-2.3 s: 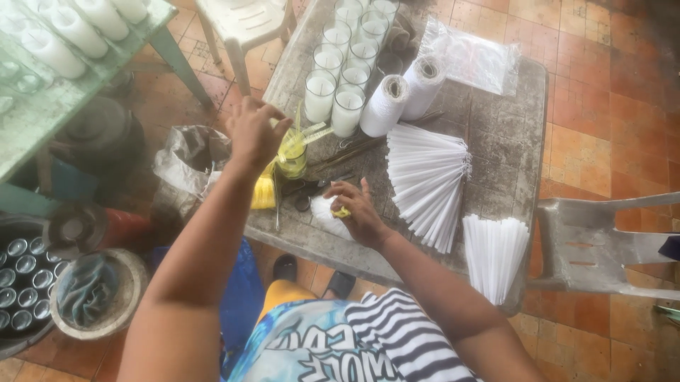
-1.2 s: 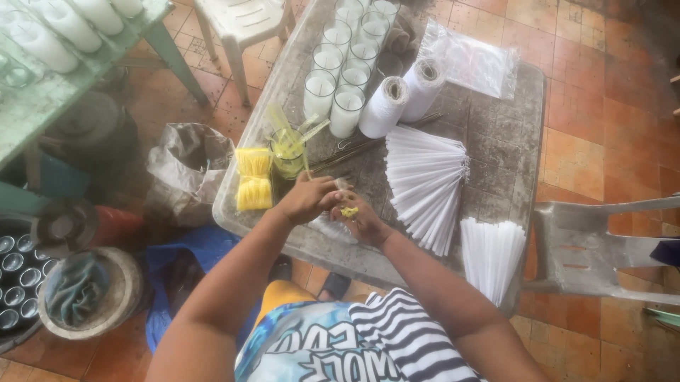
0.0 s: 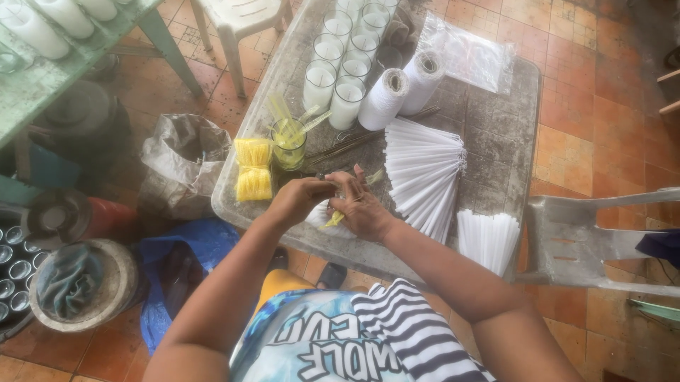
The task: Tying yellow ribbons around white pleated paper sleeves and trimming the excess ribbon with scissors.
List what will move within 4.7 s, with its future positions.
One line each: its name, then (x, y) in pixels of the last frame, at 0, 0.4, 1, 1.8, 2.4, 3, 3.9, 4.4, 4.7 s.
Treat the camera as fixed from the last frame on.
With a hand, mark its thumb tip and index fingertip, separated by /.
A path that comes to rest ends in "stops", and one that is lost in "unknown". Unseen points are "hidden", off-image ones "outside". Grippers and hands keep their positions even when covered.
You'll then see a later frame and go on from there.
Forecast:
white pleated bundle with yellow tie: (327, 218) (326, 218) (329, 215) (330, 213) (333, 213) (337, 212) (346, 227) stops
yellow ribbon strip: (371, 179) (341, 195) (321, 216) hidden hidden (330, 190) (340, 192) (340, 198) (342, 198)
left hand: (331, 191)/(339, 187) (322, 199)/(324, 198) (308, 227)/(312, 234) (371, 243)/(368, 243) (372, 178)/(372, 181) (323, 188)/(323, 203) (344, 210)/(332, 197) (343, 206)/(338, 209) (344, 203)/(339, 208)
right hand: (329, 213)/(338, 210) (331, 210)/(343, 210) (332, 200)/(338, 201) (327, 197)/(336, 198) (309, 220)/(311, 214) (327, 182)/(341, 190) (334, 186)/(345, 201) (348, 202)/(347, 199) (352, 217)/(354, 214)

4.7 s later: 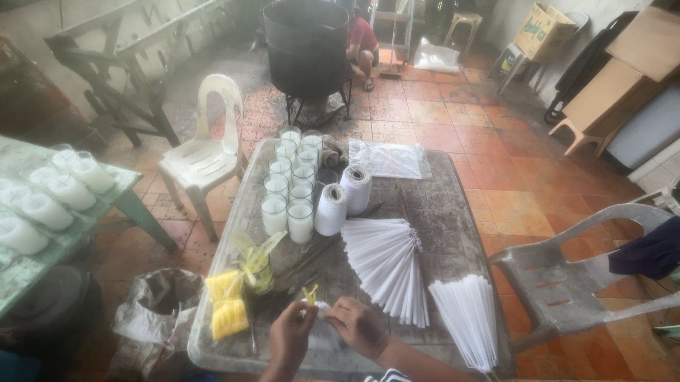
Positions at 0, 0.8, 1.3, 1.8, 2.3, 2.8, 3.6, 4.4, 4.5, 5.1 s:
white pleated bundle with yellow tie: (324, 333) (313, 327) (311, 324) stops
yellow ribbon strip: (311, 305) (303, 307) (301, 317) (300, 305) (302, 308) (302, 309) (306, 307) (312, 297) (313, 297) (313, 303)
left hand: (316, 310)/(312, 317) (300, 318)/(304, 303) (303, 333)/(306, 328) (302, 312)/(298, 309) (303, 324)/(308, 323) (307, 320)/(311, 320) (307, 321)/(311, 318) (288, 302)/(285, 303) (289, 304)/(287, 304) (306, 322)/(314, 318)
right hand: (323, 320)/(324, 317) (315, 321)/(311, 319) (305, 312)/(306, 313) (305, 312)/(305, 312) (312, 316)/(314, 315) (307, 321)/(312, 321) (311, 325)/(318, 327) (336, 285)/(337, 298) (336, 285)/(336, 299) (320, 310)/(330, 274)

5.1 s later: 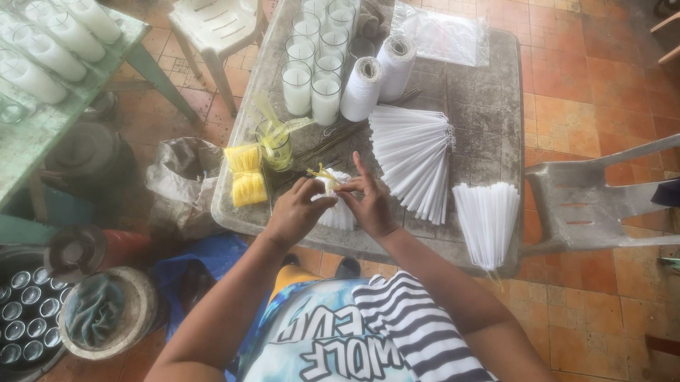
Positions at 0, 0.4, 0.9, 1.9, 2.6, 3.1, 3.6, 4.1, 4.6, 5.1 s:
black-handled scissors: (300, 171) (300, 171) (300, 171) (300, 171) (298, 175) (298, 170) (274, 223) (307, 228) (329, 203) (327, 209)
yellow ribbon strip: (331, 184) (333, 184) (334, 186) (330, 189) (348, 170) (341, 172) (343, 171) (344, 172) stops
left hand: (322, 201)/(330, 198) (331, 193)/(331, 191) (331, 192)/(333, 194) (337, 205)/(343, 200) (291, 190)/(289, 185) (287, 186)/(283, 185) (289, 236)/(289, 209) (307, 254)/(317, 242) (326, 229)/(337, 212) (323, 228)/(337, 208)
right hand: (338, 192)/(353, 156) (339, 194)/(342, 164) (353, 188)/(348, 185) (342, 203)/(345, 204) (344, 172)/(344, 169) (348, 176)/(345, 184) (353, 177)/(348, 182) (352, 178)/(349, 184) stops

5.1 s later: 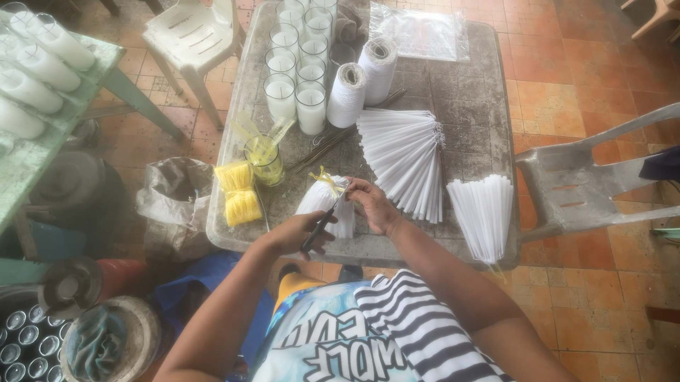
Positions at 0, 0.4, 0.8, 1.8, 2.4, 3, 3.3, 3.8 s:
white pleated bundle with yellow tie: (325, 206) (325, 206) (325, 206) (323, 202) (326, 202) (324, 213) (340, 211) (389, 214)
black-handled scissors: (324, 221) (282, 217) (291, 216) stops
yellow ribbon strip: (336, 188) (334, 186) (334, 187) (322, 173) (322, 173) (322, 202) (357, 149) (405, 154)
left hand: (322, 243)/(335, 220) (287, 240)/(276, 220) (292, 213)/(291, 211) (246, 135)/(247, 134) (264, 155)/(266, 157) (303, 228)/(318, 184) (343, 188)/(340, 186) (379, 180)/(376, 176)
right hand: (342, 192)/(344, 197) (341, 192)/(342, 198) (338, 201)/(339, 206) (321, 200)/(324, 189) (320, 203)/(342, 177) (314, 221)/(335, 187) (362, 183)/(377, 176) (407, 225)/(403, 225)

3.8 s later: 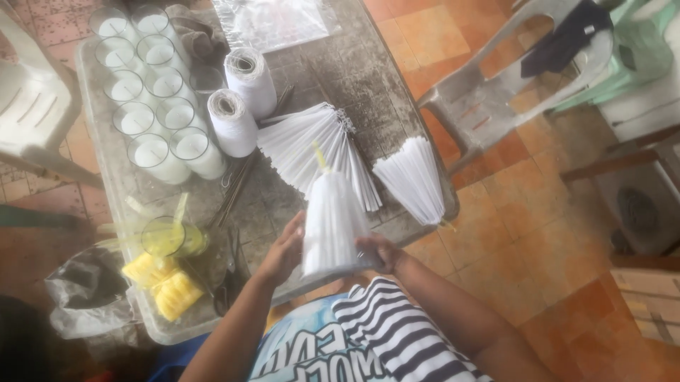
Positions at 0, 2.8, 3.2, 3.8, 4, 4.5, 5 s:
white pleated bundle with yellow tie: (334, 225) (387, 102) (387, 102) (387, 102) (387, 102) hidden hidden
yellow ribbon strip: (323, 166) (375, 50) (375, 50) hidden hidden hidden hidden
yellow ribbon strip: hidden (197, 198) (197, 198) (264, 234) (270, 275) (274, 297) (213, 328)
right hand: (355, 237)/(351, 234) (316, 269)/(303, 260) (229, 225)/(234, 190) (305, 266)/(303, 263) (303, 293)/(300, 291) (270, 316)/(271, 314) (217, 294)/(218, 289)

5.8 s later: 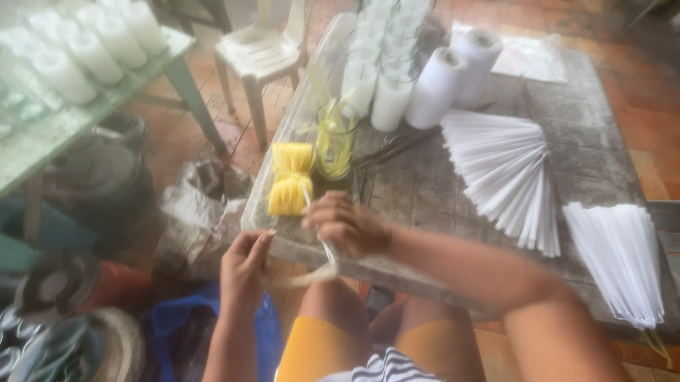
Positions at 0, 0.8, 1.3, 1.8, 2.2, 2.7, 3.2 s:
yellow ribbon strip: (297, 278) hidden hidden (397, 270) (397, 272) (401, 270) (393, 280)
long metal needle: (320, 231) (429, 246) (424, 236) (414, 239) (413, 240) (415, 259) (412, 246)
left hand: (269, 235)/(272, 240) (407, 269)/(412, 266) (363, 225)/(361, 230) (406, 229)/(407, 227) (414, 232)/(413, 228) (415, 232)/(413, 228) (409, 236)/(409, 234)
right hand: (327, 235)/(324, 239) (415, 259)/(411, 267) (427, 241)/(413, 228) (415, 244)/(404, 232) stops

